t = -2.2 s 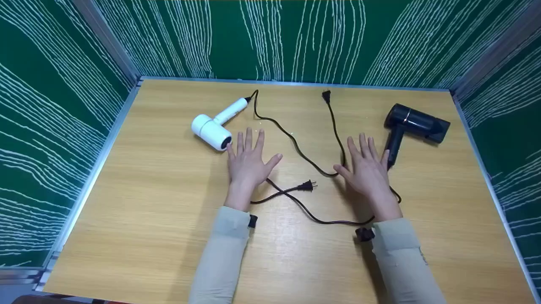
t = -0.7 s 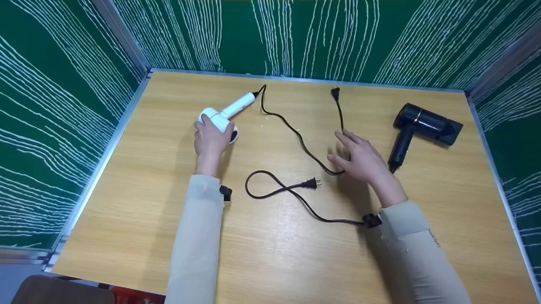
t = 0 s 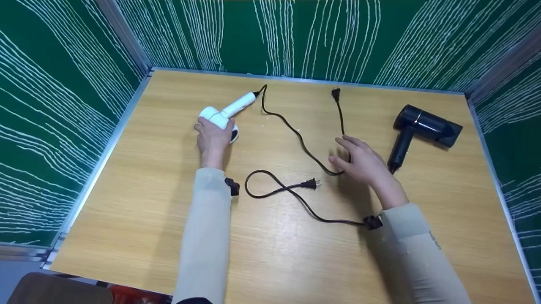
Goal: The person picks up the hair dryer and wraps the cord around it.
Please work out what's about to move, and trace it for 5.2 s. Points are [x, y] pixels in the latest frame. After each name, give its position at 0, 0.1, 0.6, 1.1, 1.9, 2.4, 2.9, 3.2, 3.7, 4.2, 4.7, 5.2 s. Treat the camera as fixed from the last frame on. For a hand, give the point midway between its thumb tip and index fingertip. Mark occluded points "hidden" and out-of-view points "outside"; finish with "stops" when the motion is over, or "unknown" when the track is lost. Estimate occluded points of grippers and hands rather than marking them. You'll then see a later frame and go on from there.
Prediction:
white hair dryer with black cord: [221, 119] [222, 118] [222, 118] [222, 118] [227, 112] [237, 95] [252, 86] [264, 84] [278, 91] [282, 92] [290, 93] [289, 102]
left hand: [227, 117] [227, 117] [228, 117] [227, 117] [233, 118] [239, 102] [253, 94] [264, 92] [277, 98] [282, 98] [270, 88] [277, 94]

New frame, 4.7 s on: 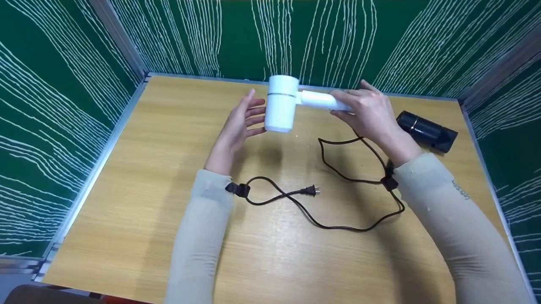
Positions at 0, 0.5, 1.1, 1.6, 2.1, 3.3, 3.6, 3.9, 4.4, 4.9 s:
white hair dryer with black cord: [290, 101] [290, 109] [291, 111] [289, 113] [286, 110] [277, 100] [278, 102] [279, 105] stops
left hand: [270, 95] [276, 101] [286, 108] [294, 116] [290, 113] [281, 103] [282, 105] [284, 108] stops
right hand: [342, 101] [341, 108] [342, 109] [339, 111] [343, 103] [356, 124] [365, 112] [362, 101] [350, 101] [337, 120]

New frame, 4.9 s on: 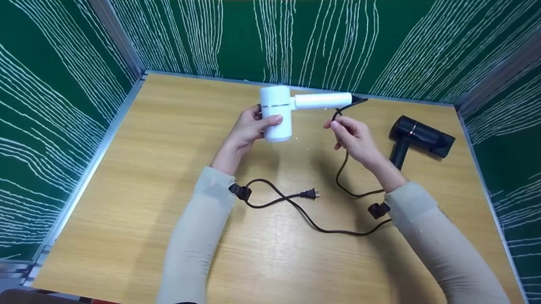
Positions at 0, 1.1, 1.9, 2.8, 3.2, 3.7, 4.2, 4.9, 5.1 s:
white hair dryer with black cord: [285, 107] [289, 119] [279, 105] [278, 103] [278, 101] [281, 104] [284, 115] [278, 112] [276, 110]
left hand: [289, 110] [293, 121] [283, 108] [281, 106] [282, 105] [285, 109] [287, 120] [283, 114] [281, 112]
right hand: [339, 124] [362, 114] [347, 111] [346, 123] [347, 130] [352, 131] [367, 109] [353, 97] [349, 101]

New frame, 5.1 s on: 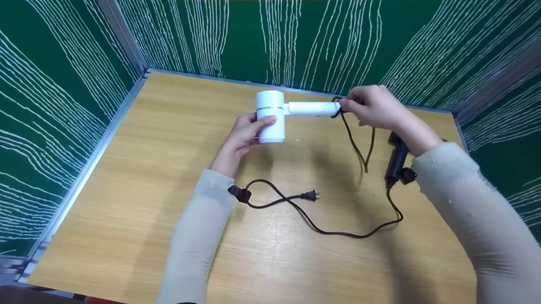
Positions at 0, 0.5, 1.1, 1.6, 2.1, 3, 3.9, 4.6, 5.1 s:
white hair dryer with black cord: [279, 111] [277, 110] [277, 106] [281, 109] [282, 115] [287, 129] [287, 125] [284, 110] [279, 107]
left hand: [284, 114] [281, 112] [281, 109] [285, 112] [286, 118] [289, 130] [290, 127] [288, 114] [285, 111]
right hand: [352, 105] [338, 123] [335, 134] [336, 131] [342, 123] [355, 120] [348, 109] [345, 107] [341, 108]

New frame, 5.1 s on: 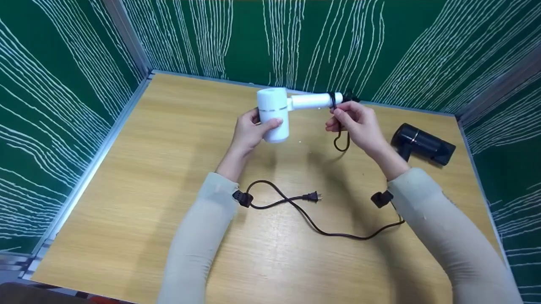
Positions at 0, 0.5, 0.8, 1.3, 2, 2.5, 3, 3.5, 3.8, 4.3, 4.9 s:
white hair dryer with black cord: [281, 108] [283, 102] [287, 95] [287, 100] [287, 110] [289, 112] [287, 111] [288, 112] [290, 114] [293, 116] [286, 110]
left hand: [287, 112] [287, 106] [290, 100] [291, 104] [291, 113] [292, 115] [292, 115] [292, 115] [294, 116] [297, 118] [289, 113]
right hand: [343, 110] [344, 125] [351, 116] [344, 128] [360, 111] [371, 111] [358, 131] [380, 124] [385, 121] [368, 116] [362, 132]

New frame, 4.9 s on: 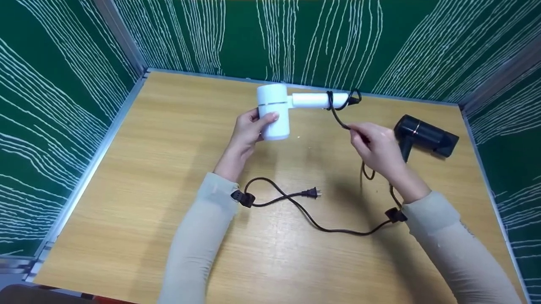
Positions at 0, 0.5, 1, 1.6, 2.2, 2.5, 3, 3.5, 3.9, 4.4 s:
white hair dryer with black cord: [282, 106] [283, 107] [288, 104] [281, 105] [286, 104] [289, 105] [292, 109] [295, 120] [294, 125] [296, 127]
left hand: [285, 109] [286, 110] [290, 107] [284, 109] [289, 109] [291, 110] [295, 114] [297, 123] [296, 127] [298, 127]
right hand: [360, 126] [382, 120] [360, 128] [376, 123] [351, 131] [352, 127] [353, 126] [360, 120] [365, 114] [363, 111]

